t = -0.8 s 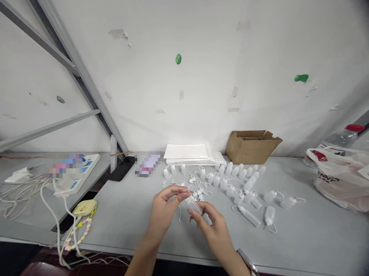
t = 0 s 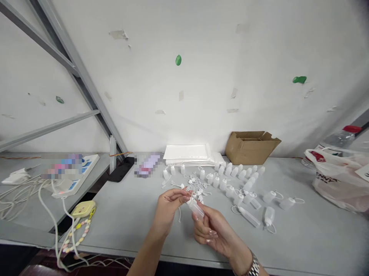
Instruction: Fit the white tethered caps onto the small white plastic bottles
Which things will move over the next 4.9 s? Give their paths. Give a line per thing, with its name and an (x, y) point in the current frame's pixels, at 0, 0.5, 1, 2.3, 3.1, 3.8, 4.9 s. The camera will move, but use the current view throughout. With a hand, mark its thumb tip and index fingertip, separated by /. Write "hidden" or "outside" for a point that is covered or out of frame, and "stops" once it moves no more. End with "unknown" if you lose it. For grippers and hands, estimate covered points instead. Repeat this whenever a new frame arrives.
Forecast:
small white plastic bottle: (197, 209) (195, 204) (193, 206) (198, 210) (202, 214) (200, 212) (198, 210)
left hand: (189, 196)/(188, 195) (185, 191)/(184, 185) (183, 191)/(182, 188) (183, 186)/(183, 184) (179, 188)/(182, 185) (184, 191)/(186, 191) (186, 191)/(188, 193)
right hand: (199, 198)/(194, 223) (201, 196)/(197, 222) (197, 202)/(190, 218) (202, 202)/(204, 229) (208, 209)/(209, 233) (206, 212)/(204, 230) (204, 215)/(203, 230)

